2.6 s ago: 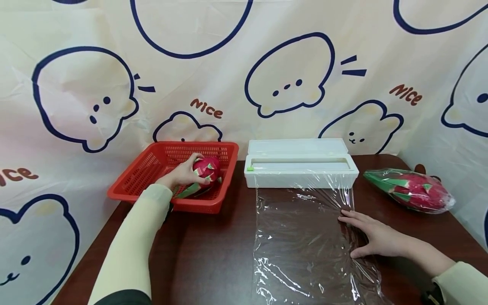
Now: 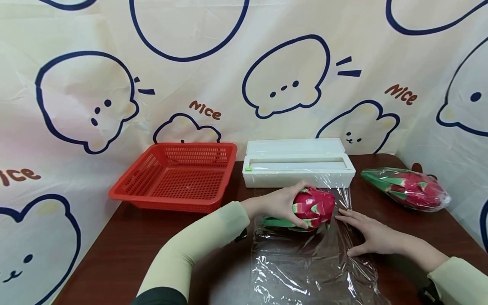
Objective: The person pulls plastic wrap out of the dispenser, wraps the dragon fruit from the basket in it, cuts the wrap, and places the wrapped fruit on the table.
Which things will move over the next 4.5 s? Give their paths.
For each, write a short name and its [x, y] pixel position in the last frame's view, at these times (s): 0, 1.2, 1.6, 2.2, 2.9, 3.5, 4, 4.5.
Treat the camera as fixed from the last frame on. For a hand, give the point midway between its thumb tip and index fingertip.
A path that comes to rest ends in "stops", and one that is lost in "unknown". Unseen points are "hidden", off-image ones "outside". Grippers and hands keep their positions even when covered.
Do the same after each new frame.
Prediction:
clear plastic wrap sheet: [305, 241] [305, 241] [305, 241] [305, 241] [308, 239] [308, 236] [308, 234] [307, 228]
left hand: [308, 207] [304, 202] [301, 199] [264, 233] [254, 302] [258, 287] [257, 284] [253, 260]
right hand: [335, 234] [343, 228] [353, 238] [367, 285] [368, 297] [366, 275] [368, 273] [368, 251]

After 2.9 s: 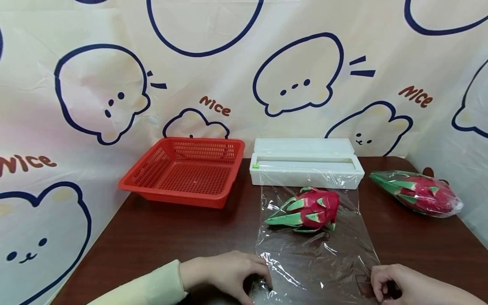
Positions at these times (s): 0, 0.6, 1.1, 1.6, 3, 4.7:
clear plastic wrap sheet: [313, 239] [313, 236] [314, 234] [313, 227] [308, 199] [308, 197]
left hand: [258, 297] [262, 283] [261, 280] [258, 256] [270, 174] [283, 169]
right hand: [373, 300] [372, 278] [374, 275] [375, 253] [336, 174] [320, 168]

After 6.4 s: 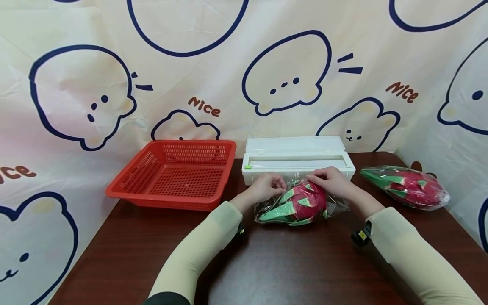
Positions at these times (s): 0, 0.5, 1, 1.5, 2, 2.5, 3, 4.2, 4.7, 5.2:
pink dragon fruit with green leaves: [301, 203] [301, 203] [301, 202] [302, 202] [302, 202] [302, 202] [303, 202] [298, 198] [298, 197] [299, 194]
left hand: [281, 191] [279, 178] [298, 197] [296, 199] [296, 199] [297, 199] [296, 199] [289, 189] [271, 195] [270, 193]
right hand: [301, 179] [323, 175] [340, 197] [331, 191] [319, 185] [329, 179] [323, 186] [309, 185] [316, 187] [311, 191]

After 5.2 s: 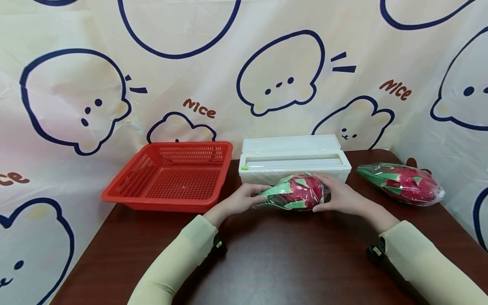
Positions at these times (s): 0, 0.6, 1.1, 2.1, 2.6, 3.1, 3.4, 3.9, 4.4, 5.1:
pink dragon fruit with green leaves: [295, 193] [294, 191] [295, 191] [295, 193] [294, 191] [294, 193] [291, 194] [289, 195] [285, 197] [285, 197]
clear plastic wrap sheet: [296, 191] [296, 190] [297, 190] [297, 192] [296, 189] [296, 193] [293, 193] [288, 195] [279, 194] [279, 194]
left hand: [266, 194] [266, 188] [284, 190] [283, 192] [283, 191] [281, 192] [277, 194] [268, 191] [257, 181] [243, 169]
right hand: [307, 190] [306, 189] [305, 189] [307, 191] [307, 190] [307, 190] [308, 189] [306, 182] [303, 166] [286, 149]

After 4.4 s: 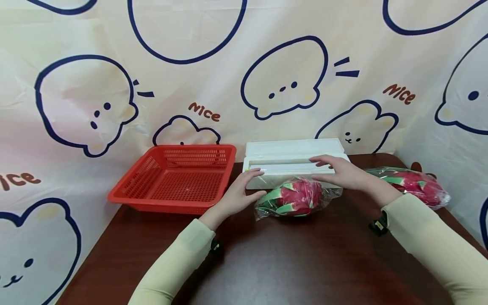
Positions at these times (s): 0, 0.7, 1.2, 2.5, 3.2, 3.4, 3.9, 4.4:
small green slide cutter: [248, 171] [248, 171] [248, 171] [248, 171] [248, 169] [252, 169] [261, 170] [265, 170]
left hand: [260, 183] [246, 171] stops
right hand: [306, 169] [290, 152] [277, 153] [242, 169] [245, 171] [248, 171] [258, 170] [262, 171]

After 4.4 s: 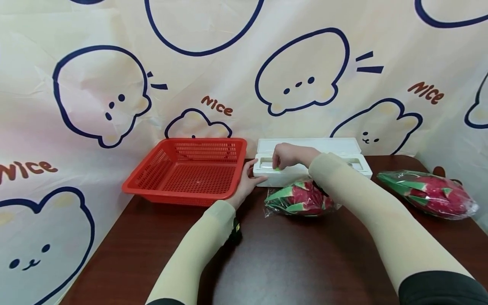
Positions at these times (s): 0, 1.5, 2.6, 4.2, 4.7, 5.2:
small green slide cutter: [278, 169] [296, 170] [312, 169] [356, 169] [365, 169] [365, 169]
right hand: [273, 169] [291, 171] [308, 171] [349, 171] [359, 171] [358, 170]

